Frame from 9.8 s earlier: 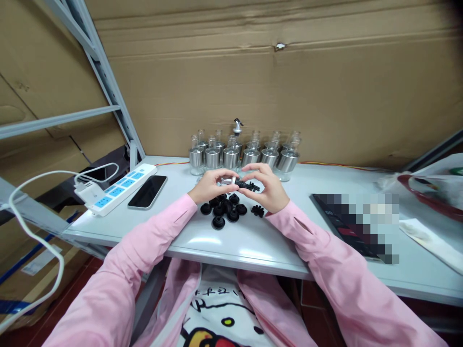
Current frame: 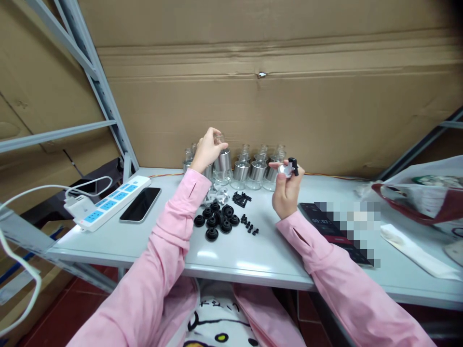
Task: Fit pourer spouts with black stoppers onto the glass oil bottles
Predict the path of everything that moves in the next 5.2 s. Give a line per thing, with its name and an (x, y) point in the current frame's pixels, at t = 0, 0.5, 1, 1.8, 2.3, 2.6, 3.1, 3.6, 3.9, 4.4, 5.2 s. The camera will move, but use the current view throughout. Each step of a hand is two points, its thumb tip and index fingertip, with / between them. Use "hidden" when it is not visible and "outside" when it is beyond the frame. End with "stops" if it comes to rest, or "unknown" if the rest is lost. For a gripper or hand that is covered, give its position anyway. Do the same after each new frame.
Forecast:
silver pourer spout with black stopper: (288, 169) (284, 170) (277, 170) (249, 178) (228, 149) (221, 135) stops
black spout lever: (294, 165) (289, 166) (282, 166) (247, 151) (224, 141) (215, 128) stops
left hand: (225, 146)/(221, 136) (225, 153)/(222, 143) (229, 161)/(227, 151) (249, 176)/(251, 176) (226, 151)/(225, 146) (221, 137)/(218, 131) (224, 134)/(219, 129) (223, 134)/(218, 129) (222, 134)/(216, 128) (223, 135)/(218, 130) (222, 136)/(218, 131)
right hand: (281, 174)/(283, 163) (277, 176)/(279, 165) (271, 176)/(271, 165) (251, 180)/(251, 180) (244, 222)/(238, 218) (256, 241)/(240, 221) (246, 236)/(243, 227) (246, 226)/(248, 225) (255, 235)/(247, 224) (253, 230)/(247, 219) (243, 220)/(242, 223)

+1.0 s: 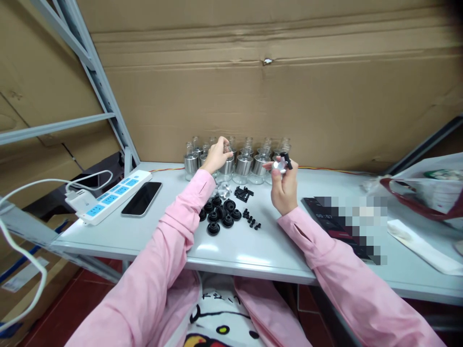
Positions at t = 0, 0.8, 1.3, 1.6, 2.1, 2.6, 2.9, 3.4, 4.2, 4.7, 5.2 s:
silver pourer spout with black stopper: (281, 163) (252, 171) (230, 141) (223, 127) (225, 124) (226, 124) (224, 124) (224, 126) (224, 127) (217, 146) (216, 160)
black spout lever: (287, 159) (250, 143) (226, 133) (217, 119) (218, 115) (218, 116) (216, 116) (217, 117) (217, 118) (214, 138) (214, 152)
left hand: (231, 155)/(229, 144) (252, 170)/(254, 170) (228, 143)/(227, 138) (223, 129)/(220, 122) (226, 125)/(221, 120) (225, 125)/(220, 120) (224, 125)/(218, 119) (225, 126)/(220, 121) (224, 127)/(220, 122) (217, 145)/(218, 141) (217, 160)/(217, 156)
right hand: (274, 170)/(275, 159) (254, 174)/(254, 174) (246, 217)/(240, 212) (258, 235)/(242, 216) (248, 230)/(244, 221) (248, 221)/(250, 219) (257, 229)/(249, 219) (255, 224)/(249, 214) (245, 214)/(244, 217) (246, 204)/(242, 205) (245, 202)/(240, 202)

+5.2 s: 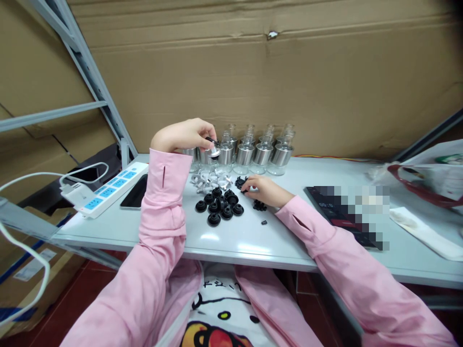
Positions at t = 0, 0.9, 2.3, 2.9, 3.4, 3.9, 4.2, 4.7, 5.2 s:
right hand: (245, 193)/(240, 193) (253, 192)/(247, 193) (249, 195)/(257, 190) (250, 196)/(254, 193) (247, 196)/(255, 198) (243, 198)/(251, 202) (249, 201)/(253, 203) (261, 217)/(255, 202) (247, 209)/(253, 204)

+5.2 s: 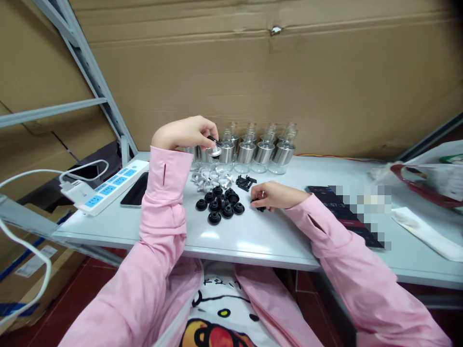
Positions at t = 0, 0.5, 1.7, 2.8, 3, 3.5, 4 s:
silver pourer spout with black stopper: (216, 149) (216, 151) (235, 175) (233, 181) (234, 185) (235, 192) (235, 185)
black spout lever: (213, 139) (213, 140) (238, 166) (241, 172) (241, 174) (241, 182) (261, 164)
left hand: (216, 148)/(216, 144) (217, 150)/(217, 145) (237, 175)/(237, 174) (248, 190)/(227, 191) (251, 196)/(227, 193) (244, 201)/(229, 199) (246, 192)/(235, 189)
right hand: (248, 208)/(255, 203) (251, 201)/(257, 200) (242, 173)/(238, 170) (241, 187)/(239, 167) (240, 191)/(236, 168) (238, 195)/(235, 177) (266, 162)/(261, 172)

